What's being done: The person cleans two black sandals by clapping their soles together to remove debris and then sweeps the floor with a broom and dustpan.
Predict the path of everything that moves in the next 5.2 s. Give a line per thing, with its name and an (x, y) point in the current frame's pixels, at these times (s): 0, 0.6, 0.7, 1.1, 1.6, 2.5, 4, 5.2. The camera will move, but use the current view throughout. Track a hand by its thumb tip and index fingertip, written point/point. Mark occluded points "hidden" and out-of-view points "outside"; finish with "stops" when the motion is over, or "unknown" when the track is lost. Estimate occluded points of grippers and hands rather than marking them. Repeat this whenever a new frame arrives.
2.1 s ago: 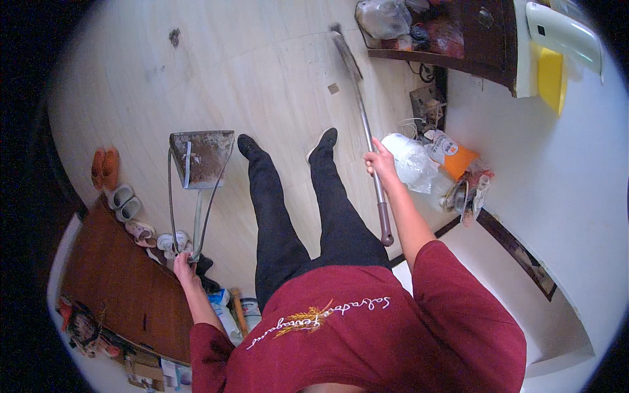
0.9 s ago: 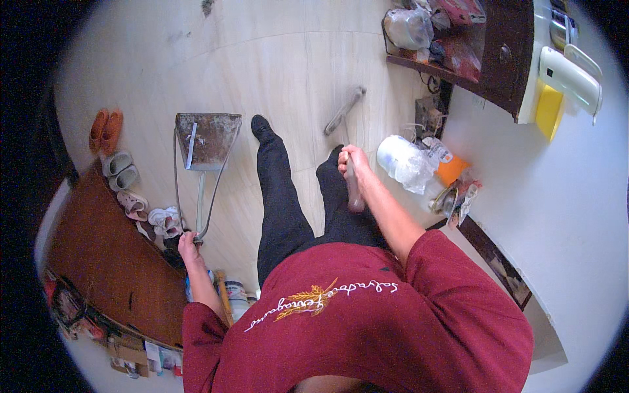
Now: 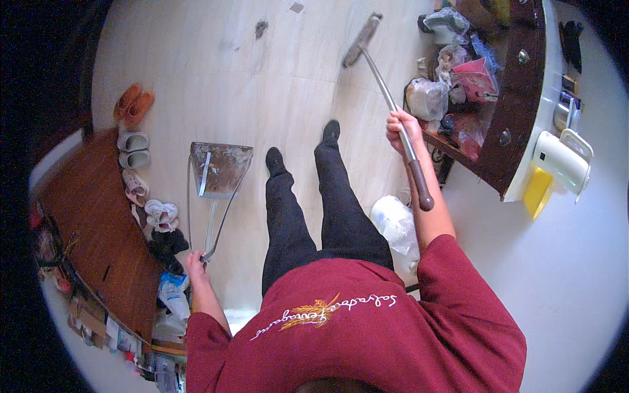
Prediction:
broom with metal handle: (380, 84) (408, 57) (395, 48) (430, 49) (441, 55) (393, 41) (281, 104) (212, 103)
long-handled metal dustpan: (218, 177) (240, 146) (249, 140) (268, 99) (267, 98) (264, 136) (274, 210) (240, 181)
left hand: (198, 251)/(197, 254) (225, 243)/(226, 244) (228, 236)/(228, 238) (228, 208)/(230, 210) (239, 204)/(238, 205) (270, 237)/(272, 238) (327, 269)/(331, 257) (294, 251)/(299, 238)
right hand: (394, 109)/(397, 114) (398, 58)/(399, 60) (392, 55)/(393, 56) (439, 67)/(435, 62) (439, 60)/(443, 65) (391, 43)/(399, 46) (321, 79)/(300, 84) (257, 64)/(247, 62)

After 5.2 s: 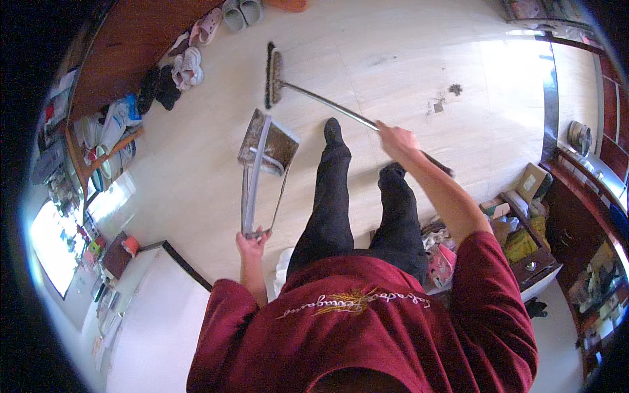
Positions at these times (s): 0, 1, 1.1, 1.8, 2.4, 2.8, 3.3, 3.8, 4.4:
broom with metal handle: (334, 106) (408, 88) (396, 83) (341, 67) (386, 40) (402, 32) outside outside (439, 11)
long-handled metal dustpan: (267, 150) (274, 121) (276, 120) (271, 141) (262, 117) (261, 72) (242, 51) (247, 43) outside
left hand: (240, 231)/(251, 228) (241, 210)/(255, 207) (241, 210)/(256, 207) (245, 214)/(258, 213) (228, 196)/(243, 193) (215, 151)/(232, 151) (218, 123)/(227, 125) (211, 108)/(222, 113) (213, 2)/(220, 11)
right hand: (382, 135)/(379, 123) (462, 160)/(463, 156) (453, 152)/(454, 148) (384, 94)/(386, 96) (435, 80)/(437, 84) (446, 62)/(452, 74) (452, 10)/(458, 21) outside (479, 45)/(480, 55)

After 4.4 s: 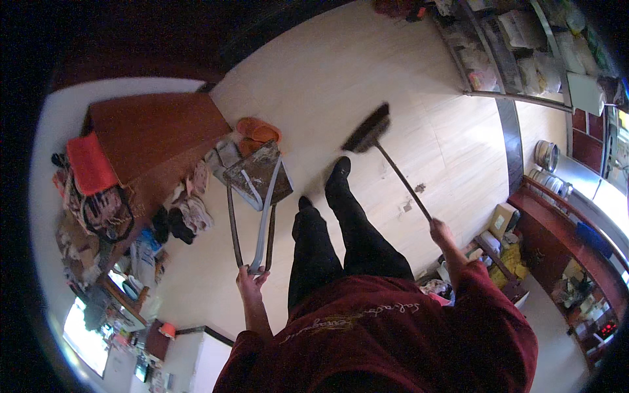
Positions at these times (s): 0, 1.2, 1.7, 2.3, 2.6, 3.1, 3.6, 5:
broom with metal handle: (401, 179) (393, 99) (396, 105) (367, 47) (398, 125) (432, 67) (437, 127) (409, 189)
long-handled metal dustpan: (258, 182) (280, 73) (287, 72) (290, 69) (291, 67) (285, 84) (287, 85) (285, 92)
left hand: (244, 266)/(251, 266) (228, 118)/(238, 128) (230, 116)/(241, 127) (238, 110)/(244, 121) (241, 105)/(244, 116) (226, 119)/(220, 127) (217, 111)/(216, 121) (224, 123)/(227, 132)
right hand: (431, 221)/(432, 224) (414, 147)/(413, 156) (416, 164)/(417, 167) (380, 91)/(380, 87) (411, 182)/(411, 184) (450, 116)/(449, 120) (439, 176)/(435, 182) (406, 237)/(403, 244)

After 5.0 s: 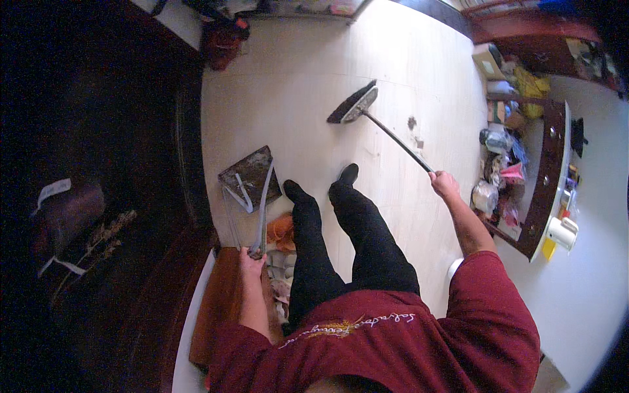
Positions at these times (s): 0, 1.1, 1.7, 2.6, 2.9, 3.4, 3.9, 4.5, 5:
broom with metal handle: (396, 140) (430, 194) (450, 167) (337, 107) (376, 133) (399, 64) (386, 77) (411, 152) (386, 127)
long-handled metal dustpan: (251, 183) (287, 192) (315, 172) (292, 148) (301, 142) (319, 126) (323, 112) (330, 111) (323, 119)
left hand: (244, 245)/(252, 246) (250, 268)/(250, 269) (265, 259)/(266, 263) (254, 208)/(254, 211) (257, 198)/(257, 202) (271, 186)/(269, 189) (279, 169)/(274, 172) (272, 142)/(266, 148) (254, 142)/(249, 146)
right hand: (431, 174)/(435, 178) (456, 209)/(460, 209) (478, 183)/(482, 185) (358, 129)/(361, 136) (407, 175)/(406, 185) (421, 105)/(419, 105) (410, 119)/(406, 107) (437, 210)/(436, 200) (400, 179)/(400, 169)

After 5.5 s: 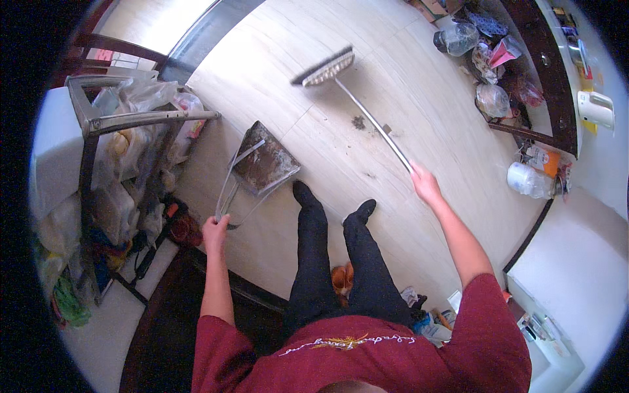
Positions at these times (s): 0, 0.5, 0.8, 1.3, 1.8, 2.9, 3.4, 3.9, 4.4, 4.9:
broom with metal handle: (371, 120) (366, 117) (382, 176) (446, 178) (369, 177) (369, 200) (378, 238) (361, 199) (372, 190) (327, 199)
long-handled metal dustpan: (263, 161) (266, 150) (263, 150) (262, 148) (261, 146) (261, 151) stops
left hand: (226, 217)/(223, 224) (238, 175)/(227, 182) (235, 174)/(223, 177) (226, 170)/(216, 173) (221, 169)/(214, 170) (230, 170)/(221, 170) (232, 171)/(223, 171) (232, 169)/(223, 170) (259, 175)/(245, 181) (272, 169)/(255, 175)
right hand: (412, 174)/(411, 163) (383, 154)/(380, 147) (403, 231)/(403, 223) (454, 214)/(456, 220) (363, 215)/(372, 208) (376, 254)/(384, 235) (379, 254)/(384, 259) (367, 217)/(371, 222) (375, 220)/(378, 217) (352, 236)/(350, 219)

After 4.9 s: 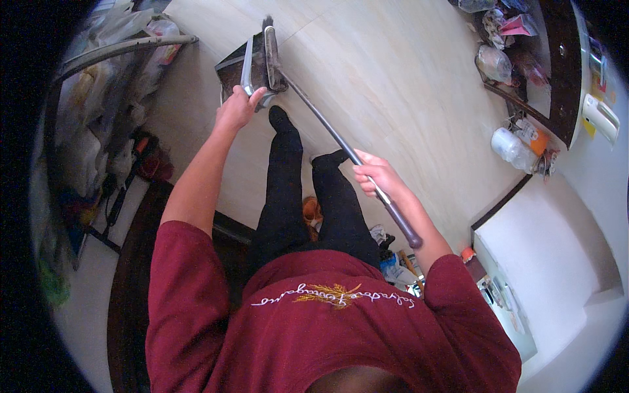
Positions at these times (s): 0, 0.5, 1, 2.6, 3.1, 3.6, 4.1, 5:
broom with metal handle: (326, 126) (373, 112) (316, 107) (373, 21) (351, 97) outside outside hidden
long-handled metal dustpan: (251, 71) (252, 76) (248, 71) (254, 170) (336, 151) (342, 147) (309, 96) (261, 43)
left hand: (263, 89)/(241, 97) (256, 91)/(234, 102) (259, 92)/(239, 98) (320, 234)/(321, 223) (388, 217)/(390, 200) (409, 201)/(412, 184) (419, 199)/(424, 178) (370, 138)/(378, 133)
right hand: (354, 169)/(349, 150) (391, 151)/(391, 138) (328, 131)/(328, 123) (422, 42)/(419, 41) (376, 96)/(384, 93) outside outside unknown

